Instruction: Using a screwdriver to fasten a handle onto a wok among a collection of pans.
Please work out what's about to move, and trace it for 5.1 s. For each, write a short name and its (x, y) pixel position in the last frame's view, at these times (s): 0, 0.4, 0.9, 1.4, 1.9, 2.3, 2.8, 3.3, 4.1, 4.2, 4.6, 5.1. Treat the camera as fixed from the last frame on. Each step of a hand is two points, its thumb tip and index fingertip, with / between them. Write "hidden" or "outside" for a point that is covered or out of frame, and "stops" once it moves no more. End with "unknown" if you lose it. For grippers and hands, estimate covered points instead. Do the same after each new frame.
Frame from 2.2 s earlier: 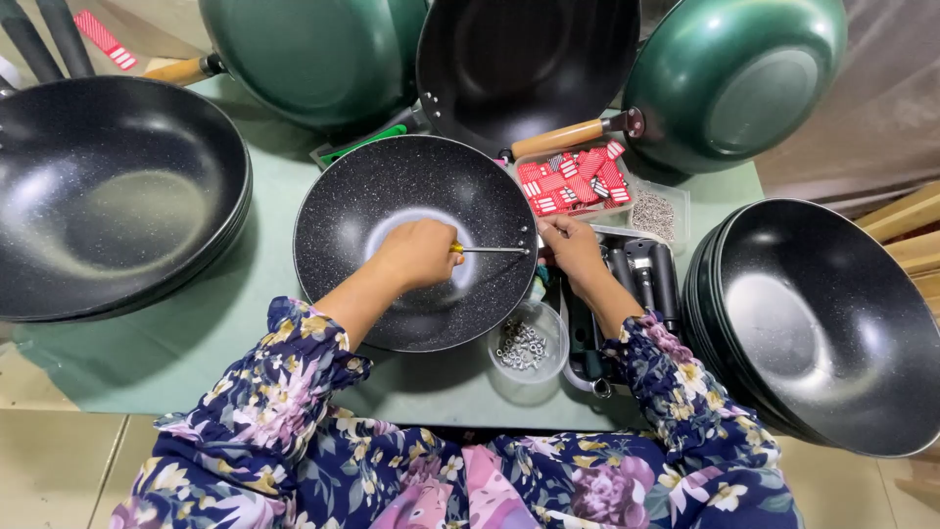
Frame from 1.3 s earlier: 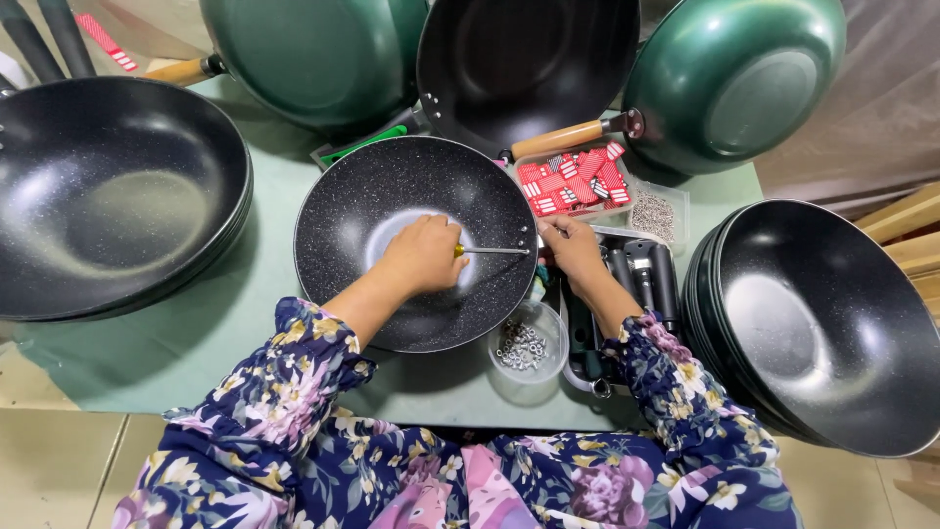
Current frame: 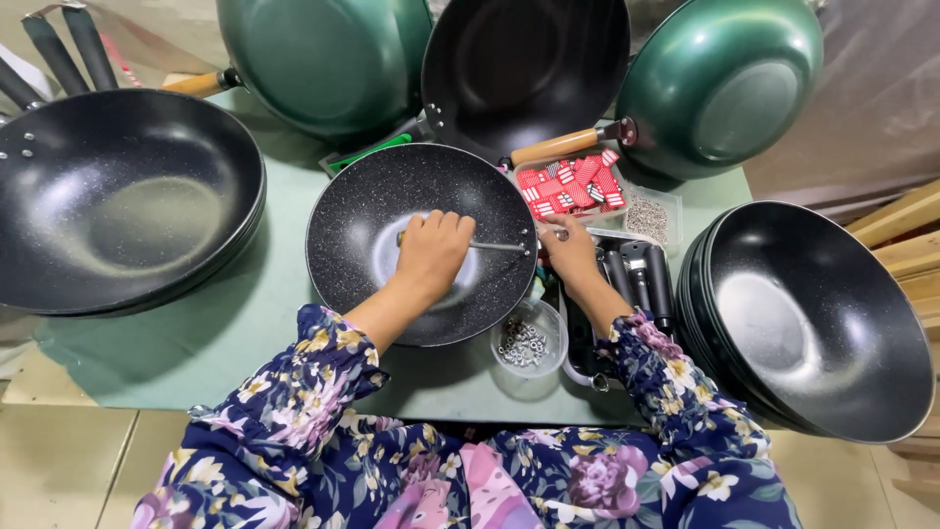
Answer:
left hand: (458, 230)/(458, 235) (458, 269)/(452, 253) (462, 272)/(457, 257) (459, 272)/(455, 258) (457, 271)/(457, 256) (456, 269)/(454, 253) (447, 263)/(444, 246) (447, 250)/(444, 235) (437, 249)/(437, 241) (434, 253)/(439, 237) (441, 251)/(440, 236) (445, 256)/(442, 236)

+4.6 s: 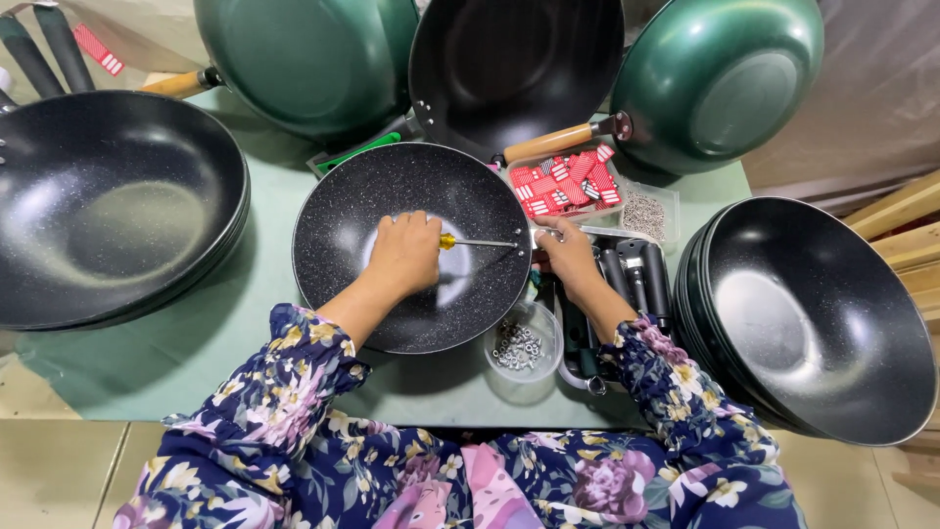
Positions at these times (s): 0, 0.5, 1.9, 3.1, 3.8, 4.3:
left hand: (435, 250)/(433, 234) (439, 254)/(435, 234) (439, 258)/(437, 234) (450, 248)/(440, 233) (451, 228)/(444, 232) (452, 228)/(446, 230)

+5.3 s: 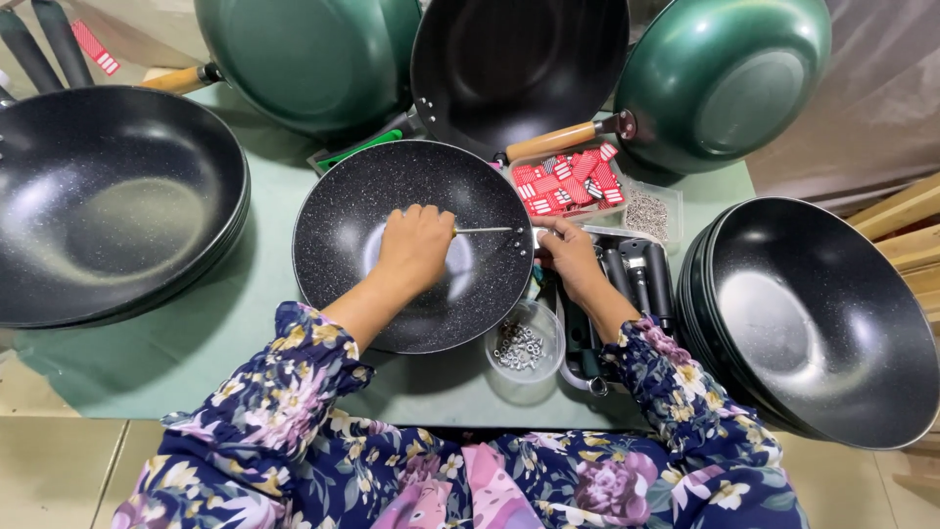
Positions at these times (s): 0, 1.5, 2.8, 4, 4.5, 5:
yellow-handled screwdriver: (461, 231) (465, 253) (464, 244) stops
left hand: (442, 240)/(440, 230) (449, 265)/(446, 249) (445, 249)/(444, 239) (444, 246)/(443, 236) (448, 248)/(448, 236) (456, 236)/(448, 237)

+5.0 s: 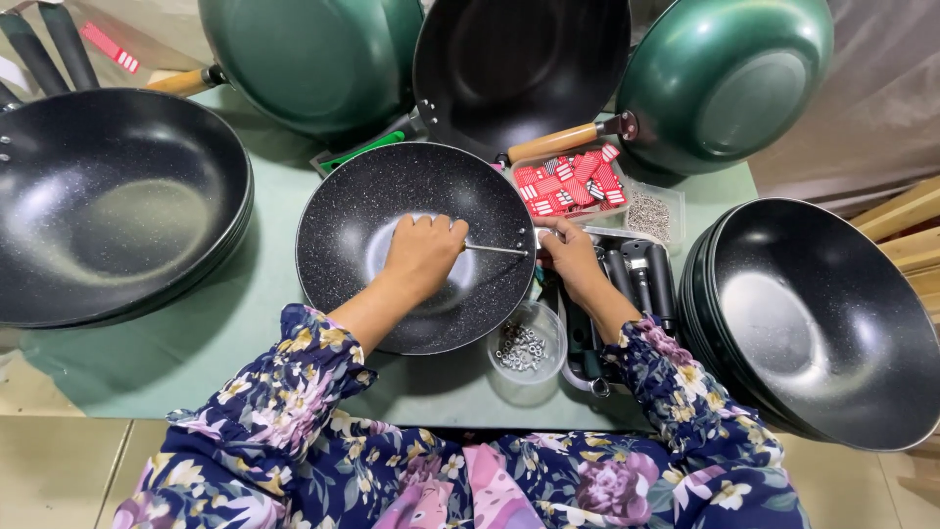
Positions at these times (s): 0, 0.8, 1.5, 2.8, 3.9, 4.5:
left hand: (459, 237)/(450, 238) (447, 247)/(444, 241) (446, 236)/(446, 235) (448, 244)/(446, 237) (454, 259)/(445, 240) (459, 251)/(451, 234)

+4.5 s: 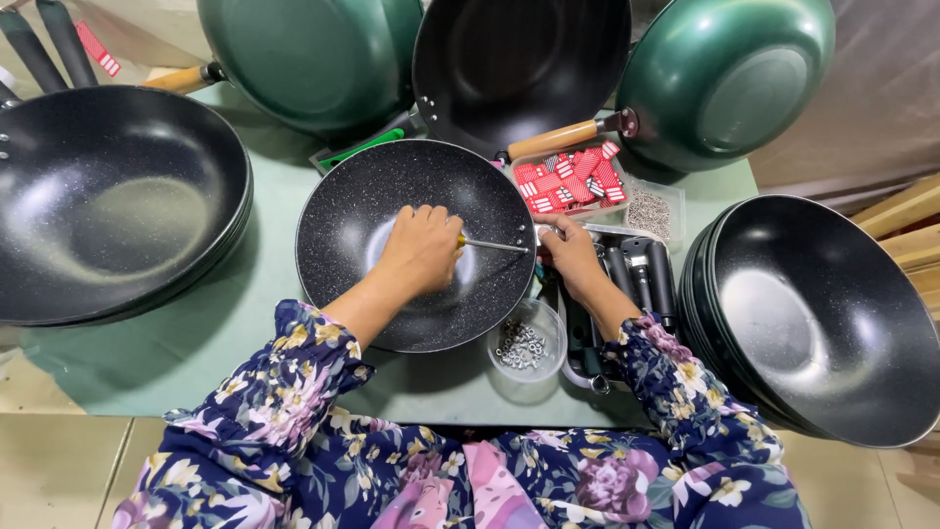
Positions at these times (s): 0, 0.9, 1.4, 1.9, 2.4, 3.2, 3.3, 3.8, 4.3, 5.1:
left hand: (459, 249)/(451, 232) (456, 255)/(450, 235) (449, 246)/(443, 238) (446, 238)/(450, 234) (445, 254)/(446, 236) (447, 233)/(450, 231) (447, 229)/(448, 230) (446, 252)/(450, 233) (458, 252)/(444, 236) (459, 226)/(460, 235)

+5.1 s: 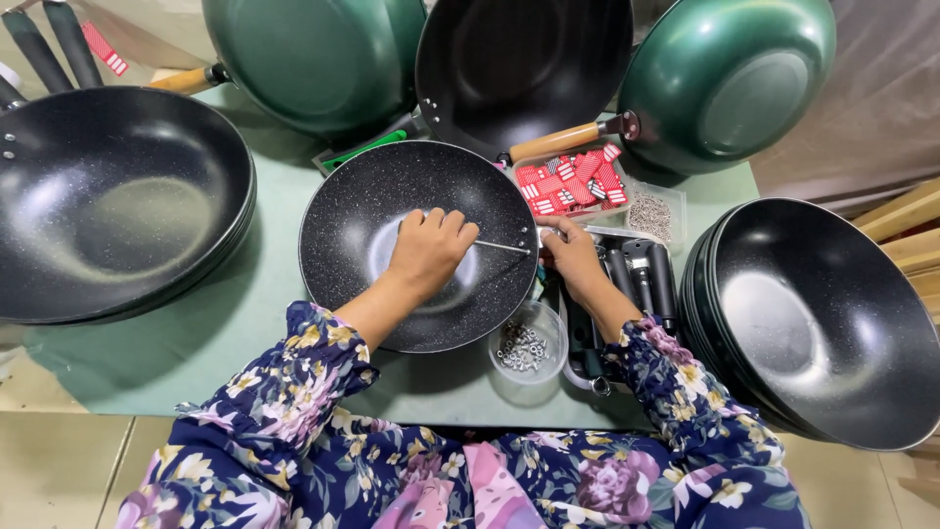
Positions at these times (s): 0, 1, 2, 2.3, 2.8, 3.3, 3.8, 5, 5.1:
left hand: (460, 227)/(461, 236) (448, 252)/(445, 235) (453, 256)/(445, 238) (447, 252)/(443, 238) (447, 252)/(443, 237) (455, 231)/(448, 235) (444, 255)/(444, 237) stops

